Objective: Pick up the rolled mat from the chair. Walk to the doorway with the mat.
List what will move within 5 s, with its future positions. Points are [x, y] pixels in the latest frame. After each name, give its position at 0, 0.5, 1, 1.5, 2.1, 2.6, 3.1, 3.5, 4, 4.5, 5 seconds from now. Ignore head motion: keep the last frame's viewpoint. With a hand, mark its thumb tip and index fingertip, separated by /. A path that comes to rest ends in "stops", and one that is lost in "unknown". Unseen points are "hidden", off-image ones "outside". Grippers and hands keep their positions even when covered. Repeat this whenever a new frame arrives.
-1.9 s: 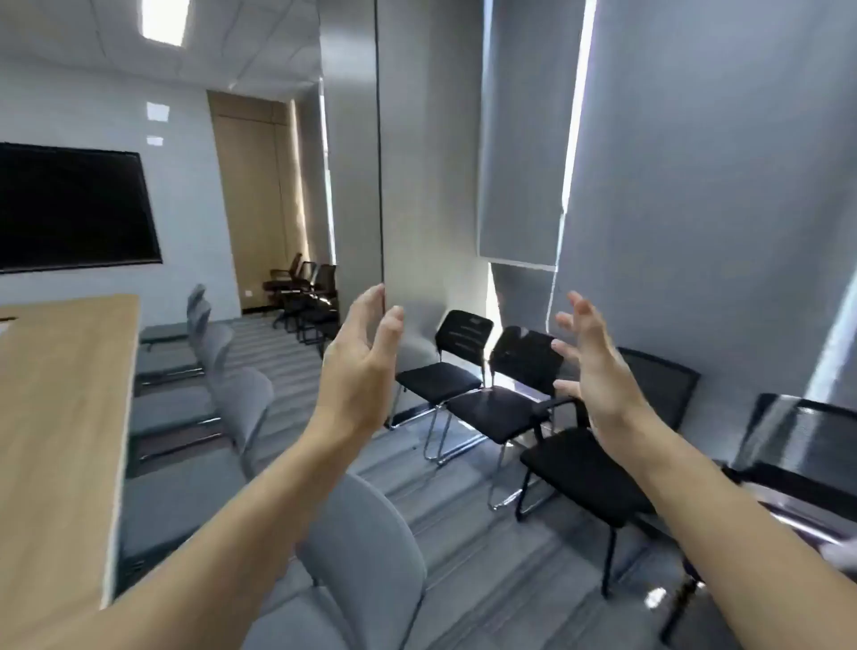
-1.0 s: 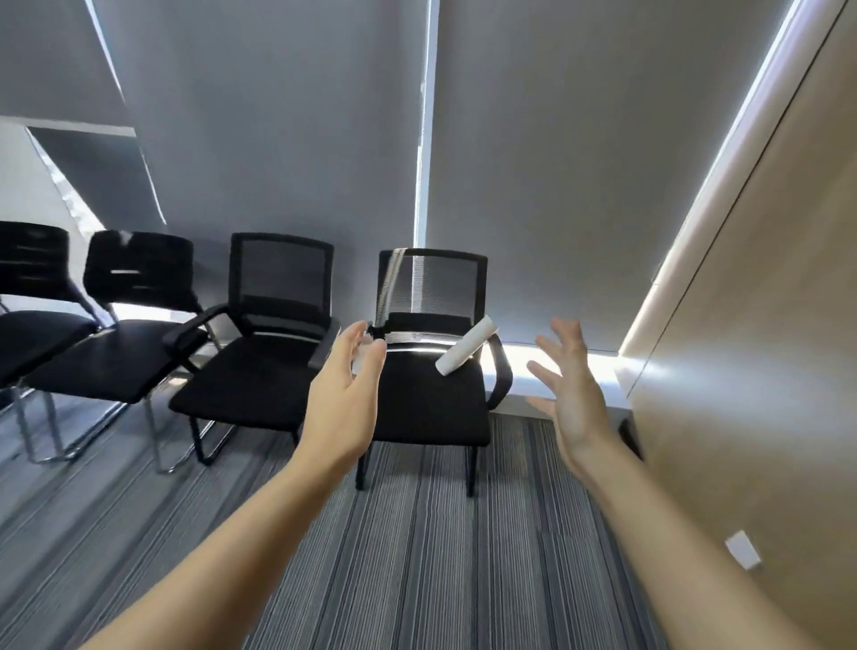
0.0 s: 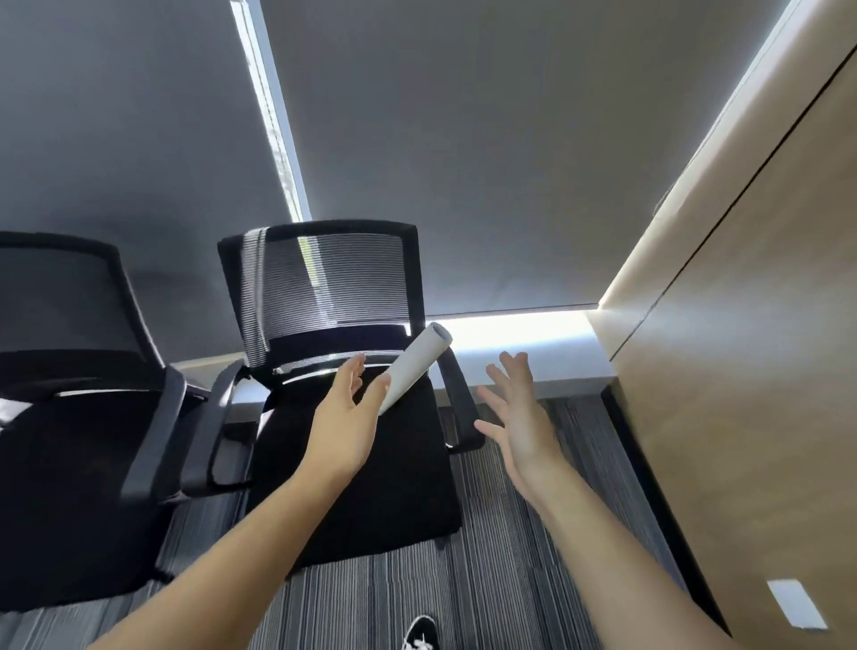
white mat: [410, 367] [410, 367] [409, 372] [405, 375] [450, 303] [716, 366] hidden hidden hidden hidden hidden
left hand: [382, 373]/[363, 349] [388, 334]/[375, 326] [443, 342]/[433, 322] [441, 338]/[430, 318] [465, 244]/[457, 222] [821, 281]/[828, 223] unknown
right hand: [518, 354]/[494, 350] [454, 291]/[447, 304] [469, 317]/[459, 328] [467, 317]/[456, 330] [466, 261]/[472, 247] [749, 313]/[834, 288] unknown

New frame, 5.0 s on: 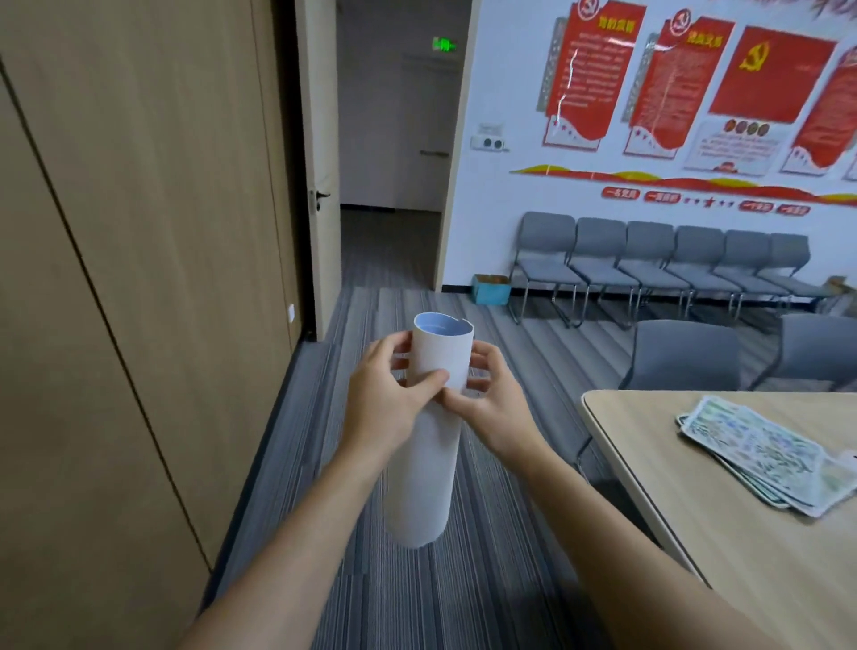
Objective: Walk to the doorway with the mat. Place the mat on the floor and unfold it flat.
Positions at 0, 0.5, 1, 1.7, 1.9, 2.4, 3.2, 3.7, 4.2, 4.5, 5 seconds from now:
white mat: [428, 433] [434, 259] [427, 219] [419, 190] [413, 188] [403, 186] [393, 240] [395, 274] [393, 285] stops
left hand: [444, 373]/[419, 335] [441, 233]/[430, 216] [431, 203]/[425, 195] [422, 179]/[417, 173] [415, 177]/[410, 173] [405, 179]/[400, 176] [394, 235]/[391, 232] [396, 263]/[392, 264] [394, 275]/[391, 275] [392, 283]/[389, 282] [395, 285]/[392, 284]
right hand: [440, 388]/[457, 347] [438, 237]/[446, 226] [429, 204]/[436, 199] [421, 181]/[425, 177] [413, 181]/[417, 176] [404, 182]/[407, 180] [394, 236]/[396, 234] [394, 264]/[396, 266] [394, 275]/[396, 277] [396, 281]/[398, 284] [399, 282]/[402, 282]

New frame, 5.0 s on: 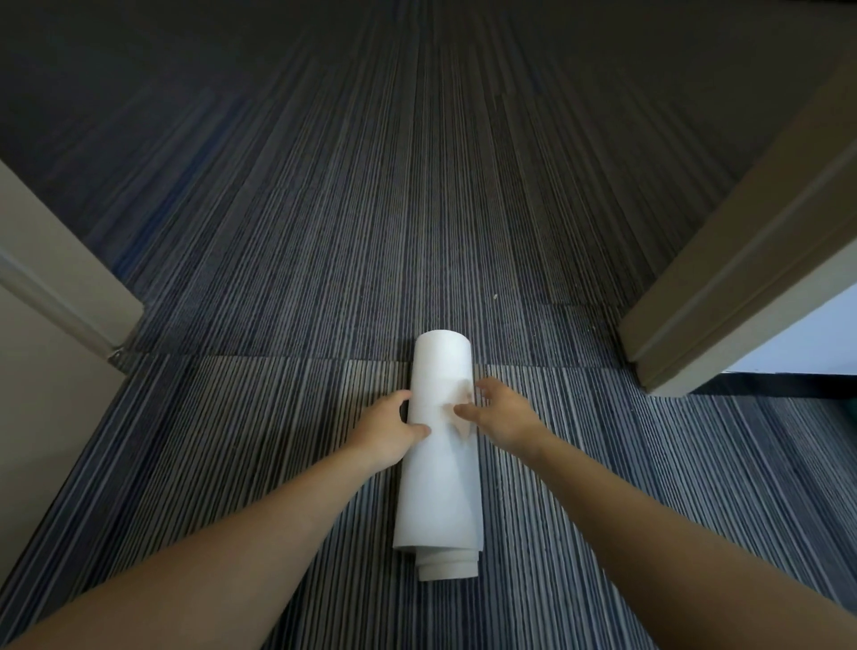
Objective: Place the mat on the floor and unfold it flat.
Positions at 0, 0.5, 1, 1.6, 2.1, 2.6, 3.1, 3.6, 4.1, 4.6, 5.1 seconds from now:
white mat: [441, 450] [439, 451] [473, 439] [573, 452] [504, 436] [449, 421] [446, 425] [449, 424] [445, 367] [442, 435] [464, 440]
left hand: [428, 425]/[410, 389] [443, 441]/[423, 387] [486, 458]/[463, 391] [557, 506]/[532, 423] [513, 477]/[497, 382] [489, 500]/[475, 395] [452, 530]/[446, 423] [421, 444]/[385, 399] [440, 371]/[410, 305] [407, 461]/[393, 411] [439, 464]/[426, 415]
right hand: [456, 403]/[477, 379] [437, 426]/[464, 410] [497, 408]/[510, 369] [523, 449]/[568, 419] [490, 412]/[515, 379] [465, 432]/[475, 402] [439, 461]/[451, 408] [469, 436]/[518, 397] [473, 365]/[525, 314] [445, 477]/[467, 432] [442, 418]/[464, 401]

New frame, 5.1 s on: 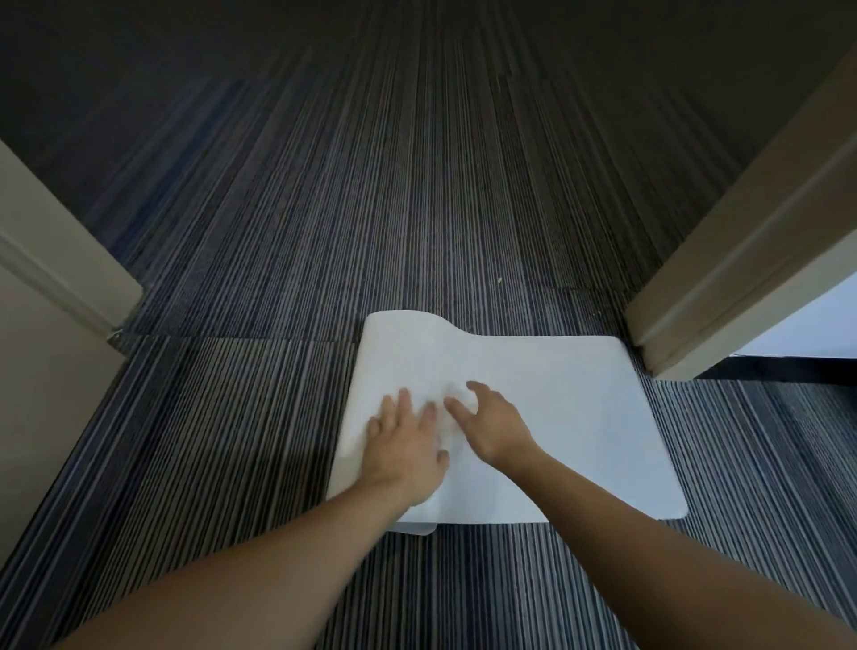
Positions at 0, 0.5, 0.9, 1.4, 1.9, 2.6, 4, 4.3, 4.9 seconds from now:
white mat: [469, 421] [477, 420] [433, 426] [386, 424] [454, 449] [420, 448] [409, 440] stops
left hand: [444, 445]/[430, 397] [392, 420]/[357, 370] [350, 379]/[356, 320] [387, 525]/[368, 441] [442, 488]/[438, 422] [371, 518]/[352, 443] [337, 462]/[329, 413] [279, 390]/[248, 342] [267, 386]/[240, 335]
right hand: [447, 399]/[469, 382] [441, 417]/[462, 402] [418, 427]/[438, 395] [458, 510]/[462, 444] [504, 487]/[519, 438] [449, 512]/[453, 445] [413, 463]/[416, 414] [305, 407]/[306, 366] [252, 402]/[255, 349]

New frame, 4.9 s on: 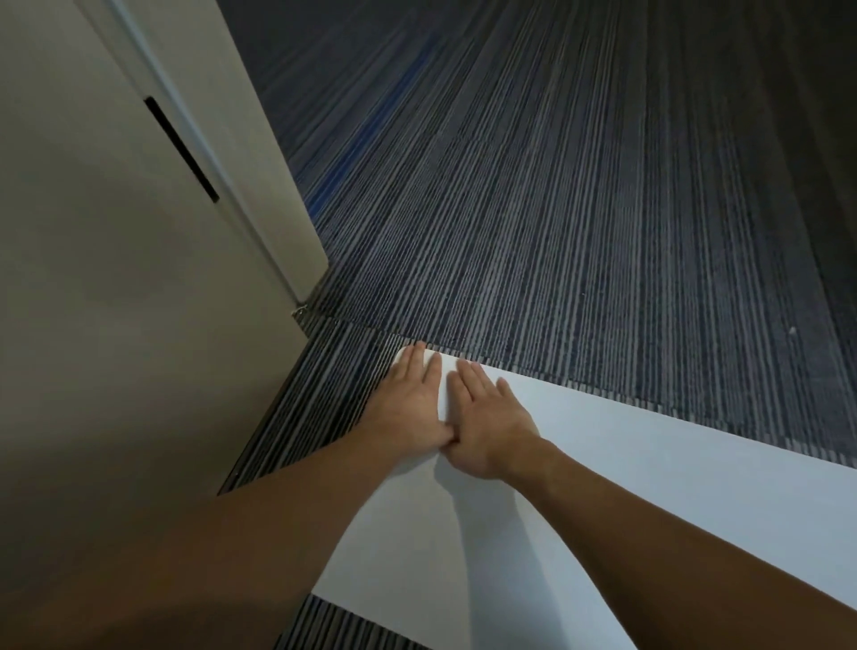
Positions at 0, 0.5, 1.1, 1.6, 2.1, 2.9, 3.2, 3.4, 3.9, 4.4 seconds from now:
left hand: [460, 416]/[434, 342] [475, 447]/[445, 353] [708, 510]/[707, 427] [849, 522]/[800, 466] outside outside outside outside outside outside
right hand: [442, 434]/[450, 363] [468, 441]/[486, 369] [706, 500]/[707, 429] [840, 519]/[835, 460] outside outside outside outside outside outside

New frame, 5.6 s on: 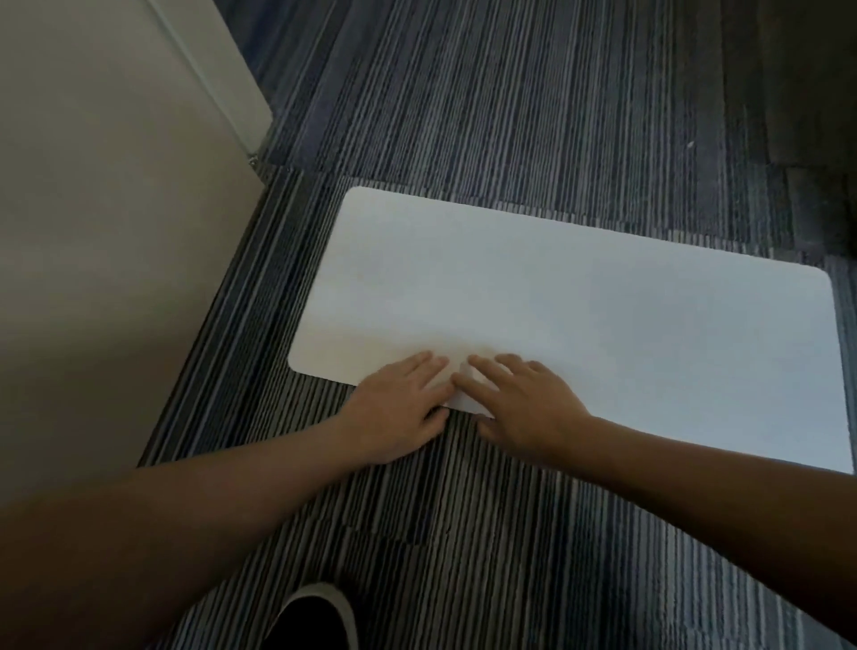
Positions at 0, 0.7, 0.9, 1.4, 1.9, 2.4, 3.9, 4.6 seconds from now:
left hand: [449, 409]/[460, 368] [346, 398]/[342, 357] [373, 372]/[360, 341] [442, 360]/[420, 306] [507, 328]/[487, 267] [519, 337]/[496, 279] [842, 465]/[831, 411] [631, 583]/[626, 524]
right hand: [472, 418]/[455, 367] [363, 404]/[349, 359] [375, 366]/[377, 335] [453, 351]/[481, 293] [534, 329]/[575, 276] [543, 340]/[578, 281] [837, 445]/[829, 398] [769, 610]/[734, 549]

